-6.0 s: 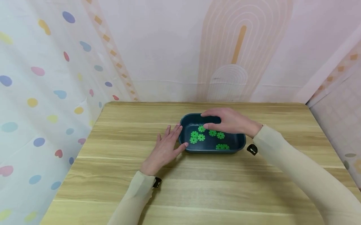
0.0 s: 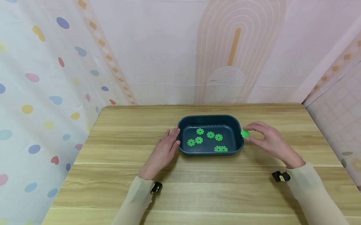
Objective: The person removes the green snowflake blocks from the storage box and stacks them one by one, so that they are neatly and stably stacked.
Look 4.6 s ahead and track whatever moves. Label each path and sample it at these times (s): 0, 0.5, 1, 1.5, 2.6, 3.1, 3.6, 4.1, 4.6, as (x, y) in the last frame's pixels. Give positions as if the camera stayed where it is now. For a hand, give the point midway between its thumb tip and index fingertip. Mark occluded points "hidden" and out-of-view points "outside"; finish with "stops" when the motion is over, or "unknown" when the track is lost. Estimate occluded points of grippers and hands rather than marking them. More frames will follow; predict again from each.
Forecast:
green snowflake block: (245, 134) (252, 135) (253, 137) (252, 140) stops
right hand: (235, 134) (241, 136) (243, 138) (243, 139) (242, 140) (242, 136) (235, 133) (216, 137) (201, 139)

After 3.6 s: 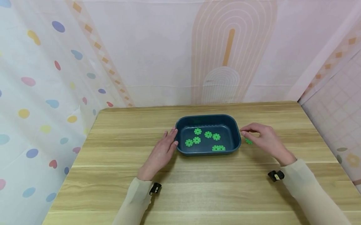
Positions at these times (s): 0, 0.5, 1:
right hand: (232, 132) (213, 136) (198, 139)

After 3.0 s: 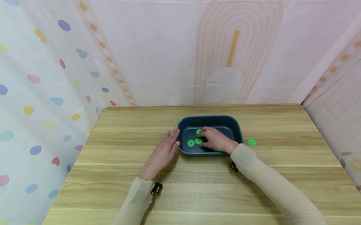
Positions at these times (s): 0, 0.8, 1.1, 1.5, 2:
green snowflake block: (199, 141) (199, 141) (200, 139) (201, 138) (205, 137)
right hand: (190, 141) (190, 140) (190, 139) (191, 138) (196, 137)

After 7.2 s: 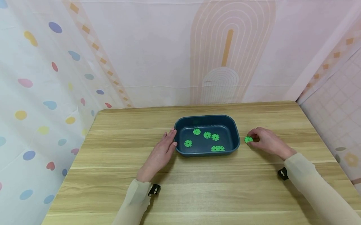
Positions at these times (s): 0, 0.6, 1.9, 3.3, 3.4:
right hand: (239, 141) (239, 141) (239, 134) (207, 136) (206, 135)

